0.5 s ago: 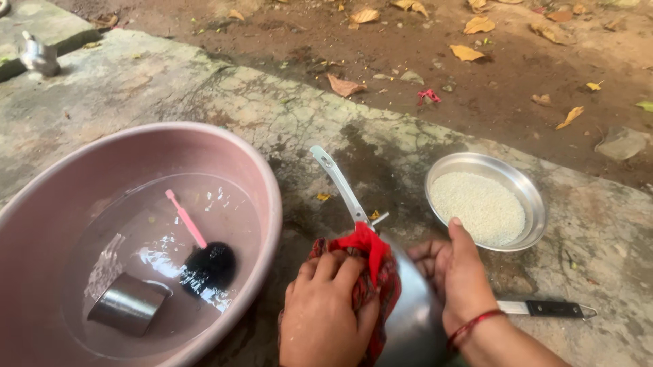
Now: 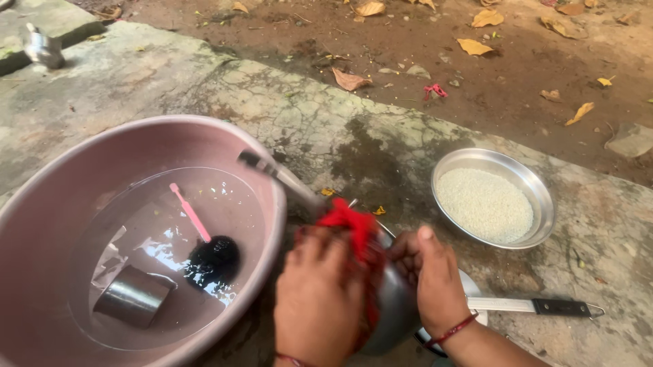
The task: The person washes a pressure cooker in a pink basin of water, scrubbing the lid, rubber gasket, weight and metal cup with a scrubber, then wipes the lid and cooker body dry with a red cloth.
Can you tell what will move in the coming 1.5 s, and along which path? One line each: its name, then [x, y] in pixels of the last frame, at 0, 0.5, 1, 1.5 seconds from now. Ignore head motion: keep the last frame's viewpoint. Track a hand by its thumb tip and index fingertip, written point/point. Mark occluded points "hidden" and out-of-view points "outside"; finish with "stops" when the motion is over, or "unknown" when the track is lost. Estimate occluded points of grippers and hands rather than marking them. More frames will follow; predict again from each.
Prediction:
metal pressure cooker body: [386, 285] [358, 259] [396, 281] [377, 282]
red patterned cloth: [352, 245] [383, 267] [349, 264] [326, 280]
left hand: [356, 275]/[349, 239] [400, 296]/[408, 269] [368, 279]/[343, 255] [317, 256]/[303, 246]
right hand: [429, 229]/[392, 260] [447, 223]/[413, 245] [413, 228]/[413, 244] [408, 232]/[408, 255]

